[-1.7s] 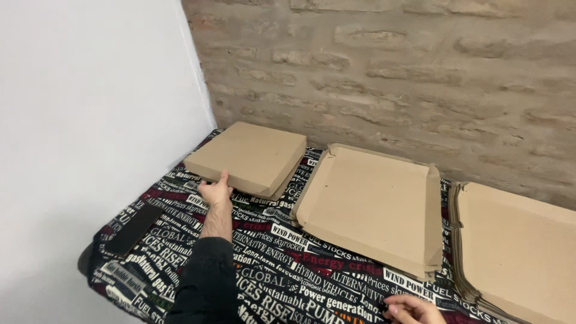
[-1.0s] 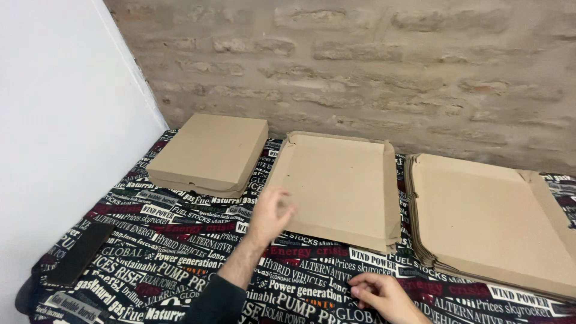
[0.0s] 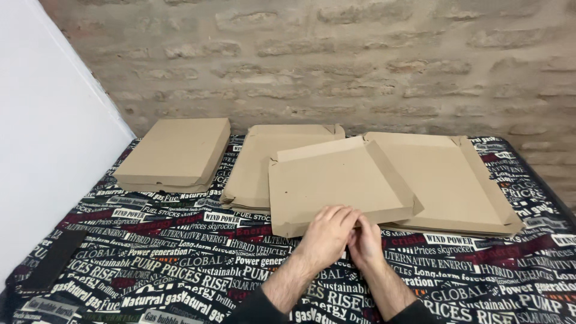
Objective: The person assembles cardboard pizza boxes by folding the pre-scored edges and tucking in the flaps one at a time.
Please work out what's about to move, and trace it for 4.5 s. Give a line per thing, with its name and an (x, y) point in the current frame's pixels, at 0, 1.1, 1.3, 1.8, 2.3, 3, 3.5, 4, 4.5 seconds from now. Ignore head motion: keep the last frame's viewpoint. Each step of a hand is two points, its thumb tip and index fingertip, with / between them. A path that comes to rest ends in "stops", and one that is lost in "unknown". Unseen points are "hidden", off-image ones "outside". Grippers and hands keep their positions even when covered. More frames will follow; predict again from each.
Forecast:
cardboard pizza box tray: (337, 186) (342, 183) (340, 183) (340, 183) (331, 206) (320, 196) (326, 223) (318, 195) (329, 241)
left hand: (349, 236)/(360, 213) (294, 229)/(292, 220) (294, 231)/(296, 221) (303, 233)/(296, 217) (259, 233)/(262, 226) (270, 216)/(256, 207) (262, 214)/(261, 203) (273, 218)/(272, 211) (258, 209)/(264, 207)
right hand: (355, 214)/(352, 216) (365, 208)/(361, 211) (363, 209)/(358, 211) (361, 208)/(355, 210) (417, 202)/(386, 193) (365, 210)/(366, 203) (397, 204)/(377, 203) (366, 210)/(368, 218) (411, 201)/(390, 196)

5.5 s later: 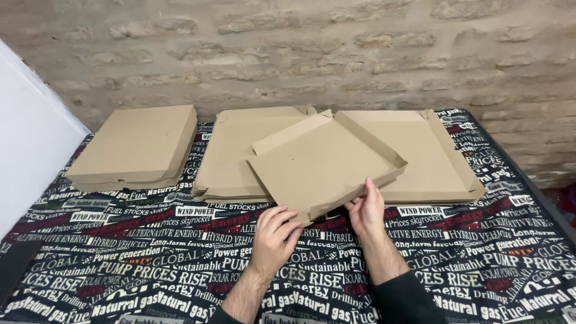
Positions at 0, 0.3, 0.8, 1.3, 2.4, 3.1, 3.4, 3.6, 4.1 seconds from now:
cardboard pizza box tray: (326, 167) (325, 166) (325, 160) (308, 172) (260, 179) stops
cardboard pizza box lid blank: (414, 153) (414, 153) (414, 153) (414, 153) (414, 153) (407, 152) (413, 152) (412, 151) (433, 143)
left hand: (302, 226)/(301, 222) (304, 222)/(301, 216) (309, 215)/(307, 215) (204, 203)/(206, 181) (237, 232)/(222, 210) (363, 202)/(358, 196) (362, 199)/(358, 198) (360, 190)/(358, 191) (384, 173)/(381, 176)
right hand: (368, 179)/(361, 179) (365, 179)/(358, 179) (364, 180)/(361, 184) (378, 178)/(365, 177) (325, 209)/(326, 196) (390, 200)/(387, 201) (394, 196)/(392, 197) (397, 193)/(394, 195) (445, 179)/(424, 180)

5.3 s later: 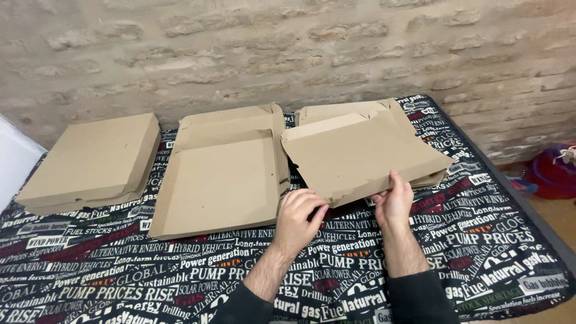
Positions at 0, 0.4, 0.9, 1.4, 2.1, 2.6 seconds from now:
cardboard pizza box lid blank: (362, 155) (366, 153) (366, 153) (364, 154) (333, 166) (325, 168)
left hand: (327, 206)/(326, 204) (333, 199)/(332, 198) (331, 199)/(330, 198) (339, 203)/(333, 192) (254, 197)/(253, 191) (257, 183)/(218, 163)
right hand: (394, 172)/(394, 177) (394, 173)/(394, 176) (395, 174)/(394, 177) (391, 172)/(390, 173) (416, 170)/(389, 164) (388, 176)/(373, 174)

